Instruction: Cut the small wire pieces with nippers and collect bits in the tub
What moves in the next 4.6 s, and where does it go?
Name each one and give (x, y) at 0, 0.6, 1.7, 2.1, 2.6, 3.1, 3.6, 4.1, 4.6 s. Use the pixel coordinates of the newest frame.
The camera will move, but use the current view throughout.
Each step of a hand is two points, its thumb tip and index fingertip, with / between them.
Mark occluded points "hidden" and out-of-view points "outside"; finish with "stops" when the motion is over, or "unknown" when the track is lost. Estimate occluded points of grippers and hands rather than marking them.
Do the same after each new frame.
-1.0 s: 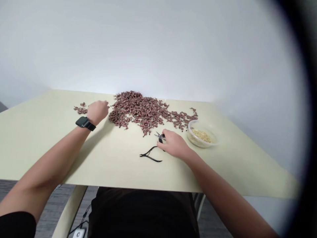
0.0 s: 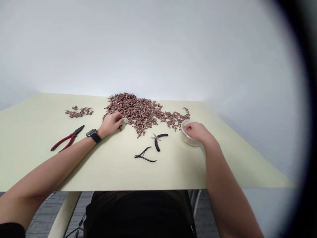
reddish beaded wire piece: (122, 120) (122, 120) (141, 130) (146, 134) stops
left hand: (124, 119)/(124, 119) (124, 119)/(124, 118) (142, 130)/(140, 129) (147, 137)/(144, 135) (148, 138)/(145, 136) (149, 138)/(146, 135) (150, 140)/(149, 138) (149, 141)/(149, 138) (145, 140)/(148, 138)
right hand: (187, 132)/(186, 133) (187, 130)/(187, 131) (166, 127)/(166, 129) (151, 136)/(153, 140) (151, 136)/(154, 141) (150, 134)/(151, 135) (149, 137)/(149, 137) (149, 139)/(148, 139) (149, 140)/(148, 134)

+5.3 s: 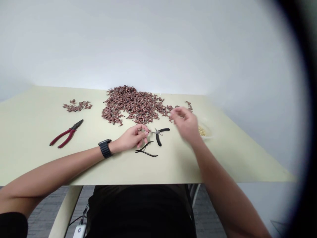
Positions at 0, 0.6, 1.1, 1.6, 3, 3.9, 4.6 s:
right hand: (174, 115)/(172, 114) (190, 126)/(190, 126) (188, 126)/(192, 127) (188, 116)/(189, 118) (152, 130)/(151, 131) stops

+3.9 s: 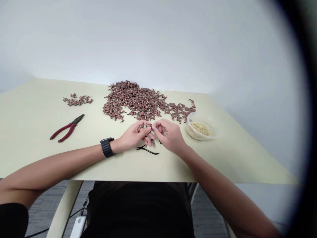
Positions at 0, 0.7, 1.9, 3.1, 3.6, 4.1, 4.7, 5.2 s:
left hand: (153, 128)/(151, 128) (153, 130)/(150, 130) (153, 133)/(151, 131) (153, 138)/(151, 134) (153, 135)/(150, 134) (153, 133)/(151, 131) (153, 136)/(151, 133) (153, 128)/(150, 129)
right hand: (155, 128)/(155, 129) (153, 128)/(154, 128) (154, 132)/(156, 136) (154, 134)/(156, 137) (153, 134)/(158, 140) (153, 132)/(159, 137) (153, 132)/(156, 138) (155, 129)/(154, 128)

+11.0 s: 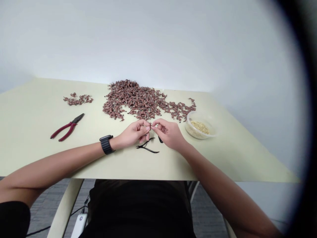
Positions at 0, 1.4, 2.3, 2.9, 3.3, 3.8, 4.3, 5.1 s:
left hand: (152, 127)/(149, 129) (151, 132)/(149, 131) (151, 131)/(150, 130) (152, 132)/(149, 130) (152, 132)/(149, 130) (153, 133)/(149, 131) (153, 131)/(149, 129) (154, 132)/(154, 134)

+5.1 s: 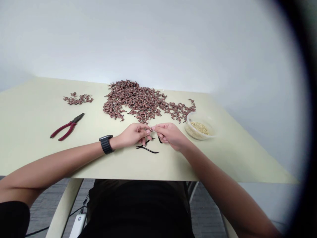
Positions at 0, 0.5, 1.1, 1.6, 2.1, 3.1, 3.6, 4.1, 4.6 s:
right hand: (152, 129)/(153, 132) (159, 122)/(162, 128) (155, 128)/(153, 128) (157, 127)/(154, 126) (156, 126)/(153, 126) (157, 128)/(155, 130) (154, 129)/(154, 130) stops

